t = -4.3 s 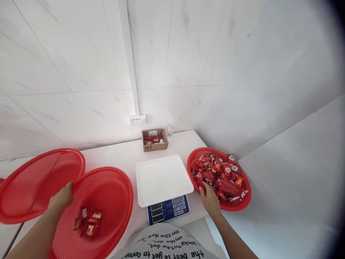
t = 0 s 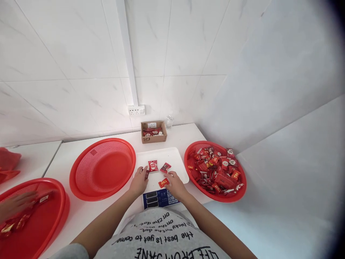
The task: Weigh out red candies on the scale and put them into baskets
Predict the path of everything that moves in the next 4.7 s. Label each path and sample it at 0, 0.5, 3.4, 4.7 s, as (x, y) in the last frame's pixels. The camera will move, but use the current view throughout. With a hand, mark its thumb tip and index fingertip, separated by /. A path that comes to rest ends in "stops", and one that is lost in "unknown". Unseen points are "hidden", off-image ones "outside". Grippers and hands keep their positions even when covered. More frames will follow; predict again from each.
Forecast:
left hand: (146, 179)/(148, 166) (151, 177)/(152, 165) (137, 168)/(138, 169) (162, 191)/(162, 189)
right hand: (166, 184)/(163, 175) (172, 177)/(167, 172) (193, 170)/(191, 168) (192, 168)/(190, 164)

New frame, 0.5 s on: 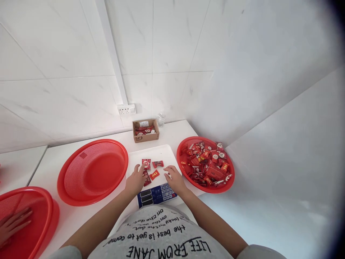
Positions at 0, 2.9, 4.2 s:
left hand: (145, 176)/(146, 164) (128, 168)/(130, 169) (156, 188)/(156, 187)
right hand: (165, 174)/(161, 169) (187, 165)/(185, 164) (186, 164)/(184, 160)

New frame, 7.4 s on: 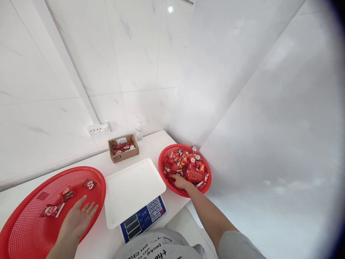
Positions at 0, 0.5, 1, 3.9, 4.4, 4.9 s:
left hand: (85, 199)/(85, 195) (98, 199)/(98, 195) (105, 200)/(106, 195) (125, 193)/(127, 182) (128, 199)/(136, 188) (143, 200)/(147, 189)
right hand: (174, 182)/(168, 177) (167, 182)/(162, 174) (172, 172)/(170, 170) (148, 186)/(146, 177) (144, 195)/(139, 191) (169, 180)/(168, 173)

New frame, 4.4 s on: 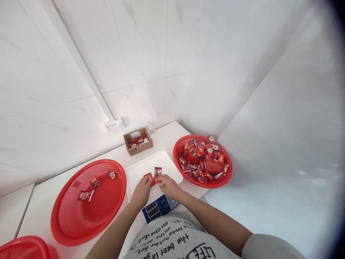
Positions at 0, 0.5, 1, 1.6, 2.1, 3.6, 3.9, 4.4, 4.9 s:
handful of red candies: (154, 177) (153, 175) (153, 175) (156, 174) (158, 174) (145, 192) (147, 185) (148, 183) (150, 181)
dark red wrapped candy: hidden hidden hidden hidden hidden (170, 171) (160, 178) stops
left hand: (147, 188)/(153, 179) (161, 189)/(163, 179) (160, 192)/(162, 182) (157, 179)/(160, 176) (157, 176)/(158, 167) (144, 197)/(138, 190) (144, 190)/(139, 180) (141, 189)/(141, 177) (149, 186)/(145, 175)
right hand: (161, 185)/(156, 181) (185, 170)/(183, 164) (183, 173)/(181, 170) (191, 168)/(187, 166) (186, 175)/(187, 164) (168, 173)/(167, 165) (162, 184)/(157, 174) (159, 196)/(154, 192) (186, 175)/(183, 173)

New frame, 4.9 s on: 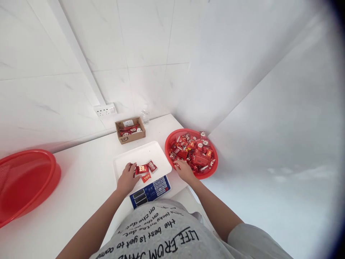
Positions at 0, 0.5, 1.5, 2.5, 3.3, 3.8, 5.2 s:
handful of red candies: (142, 171) (142, 171) (142, 171) (142, 171) (142, 171) (134, 162) (135, 169)
left hand: (139, 174)/(136, 164) (141, 175)/(137, 164) (131, 187)/(131, 180) (147, 182)/(147, 169) (155, 172)/(151, 161) (148, 171)/(143, 158) (137, 166)/(138, 162)
right hand: (176, 166)/(173, 164) (178, 168)/(178, 161) (179, 157)/(178, 156) (177, 162)/(178, 155) (177, 163)/(176, 160) stops

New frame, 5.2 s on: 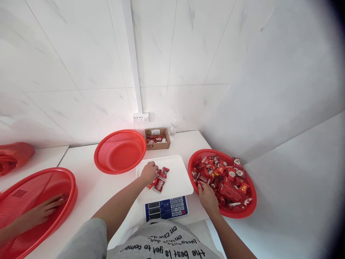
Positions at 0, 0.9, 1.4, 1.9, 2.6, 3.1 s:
handful of red candies: (155, 177) (151, 181) (147, 171) (136, 171) (130, 165) (125, 161)
left hand: (157, 175)/(159, 171) (152, 184)/(152, 179) (151, 171)/(147, 170) (140, 163)/(138, 164) (128, 157)/(126, 155) (168, 190)/(168, 173)

